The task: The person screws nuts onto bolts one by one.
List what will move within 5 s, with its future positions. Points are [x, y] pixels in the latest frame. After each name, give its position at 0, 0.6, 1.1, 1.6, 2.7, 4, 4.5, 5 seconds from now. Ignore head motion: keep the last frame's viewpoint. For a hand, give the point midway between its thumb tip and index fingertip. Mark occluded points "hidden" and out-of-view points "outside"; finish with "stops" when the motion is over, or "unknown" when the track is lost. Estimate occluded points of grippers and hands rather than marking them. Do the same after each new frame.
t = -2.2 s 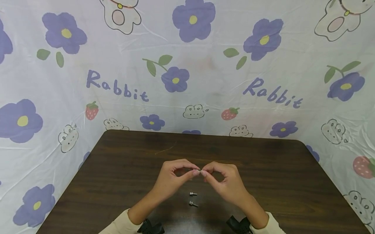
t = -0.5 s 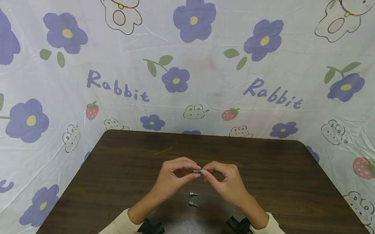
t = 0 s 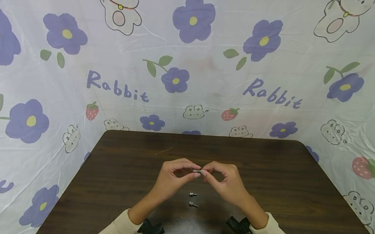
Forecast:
silver bolt: [199, 171] [199, 171] [198, 172] [199, 171] [199, 171] [198, 170] [195, 177] [195, 185]
silver nut: [196, 171] [196, 171] [196, 171] [196, 171] [196, 171] [196, 169] [193, 177] [193, 185]
left hand: [200, 167] [200, 166] [198, 168] [200, 165] [200, 166] [196, 165] [196, 172] [196, 178]
right hand: [204, 168] [203, 168] [202, 170] [204, 169] [203, 168] [201, 167] [200, 174] [199, 180]

